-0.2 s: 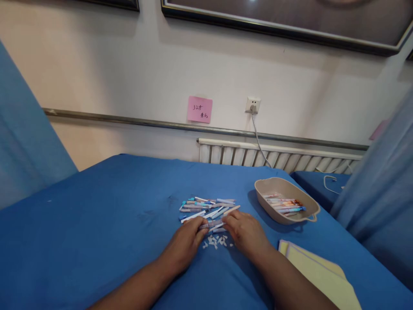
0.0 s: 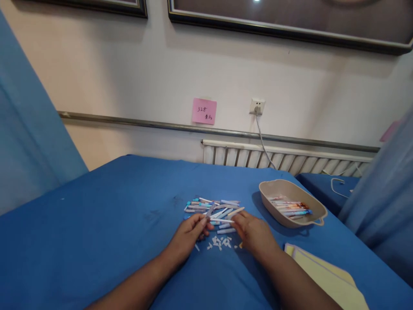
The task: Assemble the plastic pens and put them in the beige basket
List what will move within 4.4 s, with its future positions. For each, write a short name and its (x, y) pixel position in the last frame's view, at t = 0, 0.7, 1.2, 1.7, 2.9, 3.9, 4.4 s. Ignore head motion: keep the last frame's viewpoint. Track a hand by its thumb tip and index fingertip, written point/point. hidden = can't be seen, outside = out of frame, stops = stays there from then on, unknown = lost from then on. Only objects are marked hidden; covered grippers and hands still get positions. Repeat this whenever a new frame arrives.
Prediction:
translucent gray pen barrel: hidden hidden hidden hidden (212, 216) (222, 241) (222, 242)
white pen refill: (221, 221) (267, 199) (259, 206) (250, 209) (249, 212) (234, 220) (230, 228)
left hand: (209, 218)/(211, 225) (221, 235)/(226, 227) (229, 252)/(232, 252) (229, 236)/(231, 233) (216, 217)/(209, 213) (227, 231)/(230, 239) (228, 233)/(231, 240)
right hand: (234, 224)/(232, 226) (253, 201)/(252, 205) (246, 205)/(245, 210) (240, 207)/(239, 212) (244, 209)/(244, 212) (246, 208)/(240, 206) (235, 214)/(235, 218)

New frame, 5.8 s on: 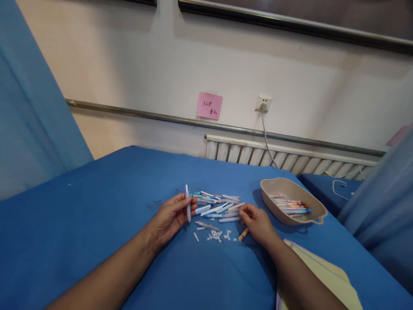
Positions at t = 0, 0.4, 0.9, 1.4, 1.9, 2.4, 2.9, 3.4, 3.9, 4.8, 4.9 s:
translucent gray pen barrel: (188, 208) (194, 214) (192, 209) (187, 205) (188, 208) (190, 207) (192, 210) (192, 212) (205, 216) (210, 226) (211, 228)
orange patterned pen tube: (243, 234) (243, 234) (243, 234) (243, 234) (243, 234) (243, 234) (245, 236) (243, 243) (228, 221) (223, 218) (224, 222)
left hand: (193, 201)/(191, 199) (199, 206)/(200, 205) (194, 201)/(200, 201) (191, 200)/(196, 200) (191, 202)/(196, 201) (194, 205)/(196, 201) (195, 208)/(196, 204) (196, 209)/(196, 206) (206, 221)/(205, 221) (212, 230)/(211, 233) (211, 230)/(211, 236)
right hand: (240, 212)/(240, 216) (251, 200)/(250, 204) (247, 204)/(247, 207) (221, 224)/(218, 223) (245, 211)/(245, 218) (253, 215)/(255, 219) (245, 225)/(253, 227) (237, 230)/(234, 226) (230, 211)/(229, 206) (223, 219)/(226, 214) (220, 224)/(223, 221)

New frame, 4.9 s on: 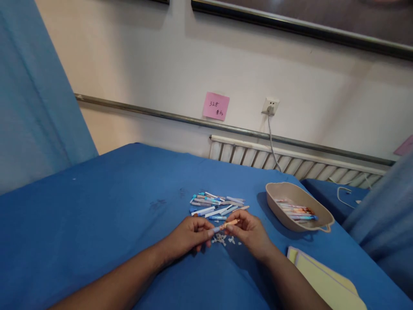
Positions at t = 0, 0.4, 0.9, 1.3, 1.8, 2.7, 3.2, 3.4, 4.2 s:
translucent gray pen barrel: (216, 230) (207, 229) (214, 221) (215, 222) (210, 227) (206, 211) (216, 241) (213, 233) (191, 207)
orange patterned pen tube: (230, 224) (231, 227) (234, 222) (234, 223) (234, 222) (215, 197) (226, 233) (224, 224) (202, 202)
left hand: (217, 232)/(216, 237) (217, 231)/(217, 225) (209, 213)/(210, 220) (211, 218)/(210, 227) (216, 233)/(212, 233) (212, 216)/(209, 219) (220, 248)/(220, 246) (216, 235)/(215, 239) (198, 213)/(197, 210)
right hand: (227, 226)/(230, 223) (222, 230)/(222, 229) (226, 224)/(226, 223) (227, 224)/(226, 224) (226, 226)/(229, 219) (244, 206)/(240, 205) (226, 224)/(228, 228) (233, 218)/(226, 219) (235, 216)/(233, 218)

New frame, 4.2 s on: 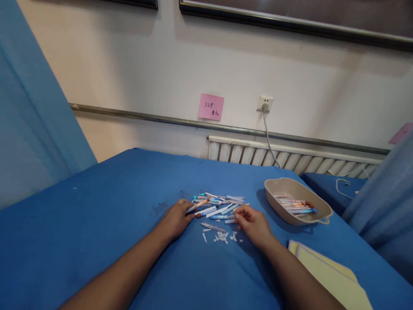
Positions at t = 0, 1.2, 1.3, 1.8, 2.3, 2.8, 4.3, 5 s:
translucent gray pen barrel: (192, 208) (200, 223) (199, 220) (203, 223) (202, 224) (203, 225) (199, 214) (210, 225)
orange patterned pen tube: (203, 202) (214, 217) (213, 213) (217, 218) (216, 219) (216, 221) (206, 202) (219, 218)
small white pen plunger: hidden hidden (224, 210) (227, 214) (226, 216) (226, 217) (212, 193) hidden
left hand: (198, 213)/(198, 211) (208, 228)/(209, 225) (209, 223)/(210, 226) (211, 223)/(212, 230) (212, 223)/(212, 233) (213, 223)/(209, 239) (206, 211)/(207, 219) (217, 224)/(214, 237)
right hand: (235, 214)/(233, 216) (227, 220)/(224, 223) (231, 211)/(228, 215) (229, 213)/(227, 218) (228, 215)/(226, 220) (224, 213)/(228, 221) (217, 233)/(210, 234) (233, 205)/(235, 203)

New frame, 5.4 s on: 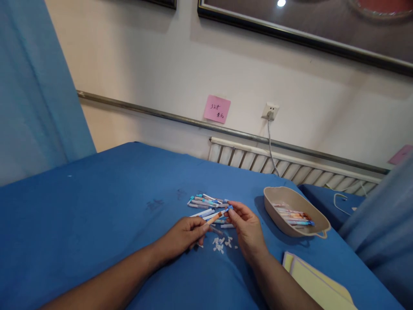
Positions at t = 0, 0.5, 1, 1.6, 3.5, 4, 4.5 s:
translucent gray pen barrel: (205, 225) (204, 228) (204, 228) (205, 228) (284, 211) (295, 218) (295, 218)
orange patterned pen tube: (215, 218) (214, 222) (212, 224) (215, 222) (296, 210) (304, 218) (304, 218)
blue pen cap: (228, 209) (225, 215) (227, 216) (227, 213) (307, 211) (311, 218) (311, 218)
left hand: (212, 224)/(211, 236) (211, 227)/(209, 242) (213, 228)/(208, 243) (213, 228)/(213, 238) (290, 202)/(284, 199) (275, 191)/(274, 190) (196, 205)/(198, 204)
right hand: (230, 210)/(230, 202) (225, 216)/(225, 210) (218, 221)/(218, 216) (232, 206)/(227, 217) unknown

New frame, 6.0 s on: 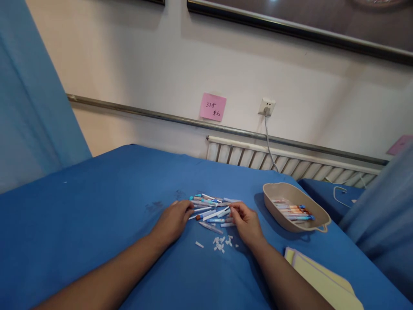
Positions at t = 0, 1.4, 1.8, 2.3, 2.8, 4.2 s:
white pen refill: (224, 204) (265, 200) (254, 200) (247, 208) (235, 216) (216, 229)
translucent gray pen barrel: (212, 227) (212, 227) (212, 227) (212, 227) (212, 227) (208, 238)
left hand: (193, 210)/(195, 212) (205, 222)/(206, 226) (206, 221)/(208, 226) (204, 223)/(207, 227) (203, 225)/(207, 228) (212, 228)/(213, 225)
right hand: (232, 209)/(228, 207) (260, 195)/(255, 200) (250, 198)/(247, 204) (245, 214)/(249, 220) (239, 230)/(236, 225) (209, 239)/(214, 242)

